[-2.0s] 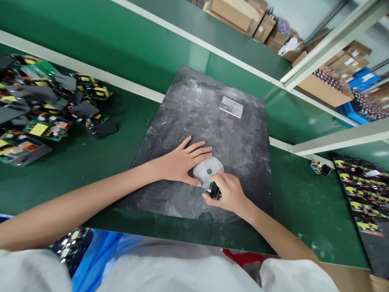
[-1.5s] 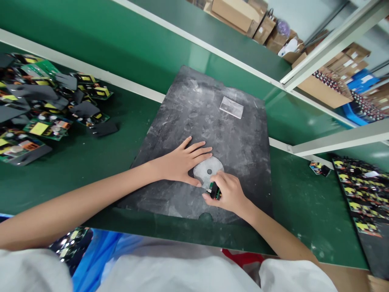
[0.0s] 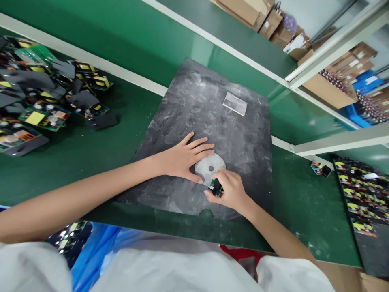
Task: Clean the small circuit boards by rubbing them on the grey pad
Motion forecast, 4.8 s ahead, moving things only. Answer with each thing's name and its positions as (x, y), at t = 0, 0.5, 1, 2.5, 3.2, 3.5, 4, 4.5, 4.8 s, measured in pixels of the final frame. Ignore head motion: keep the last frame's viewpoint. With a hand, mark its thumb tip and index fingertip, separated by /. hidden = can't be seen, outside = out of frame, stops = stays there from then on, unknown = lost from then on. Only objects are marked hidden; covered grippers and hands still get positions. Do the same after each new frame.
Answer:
small green circuit board with black components: (216, 187) (216, 188) (215, 187) (218, 180) stops
right hand: (205, 189)/(213, 184) (206, 188)/(213, 183) (207, 185)/(215, 181) (211, 177)/(220, 176) stops

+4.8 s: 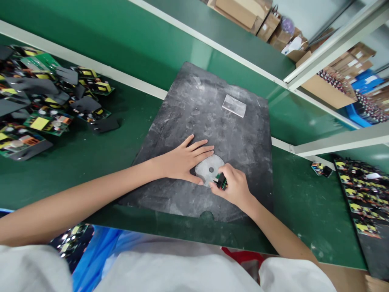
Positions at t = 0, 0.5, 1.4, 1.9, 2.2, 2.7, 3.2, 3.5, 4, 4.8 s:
small green circuit board with black components: (221, 181) (221, 181) (221, 181) (222, 180) (222, 181) (218, 184) (218, 182) (215, 188) (220, 178) (219, 182)

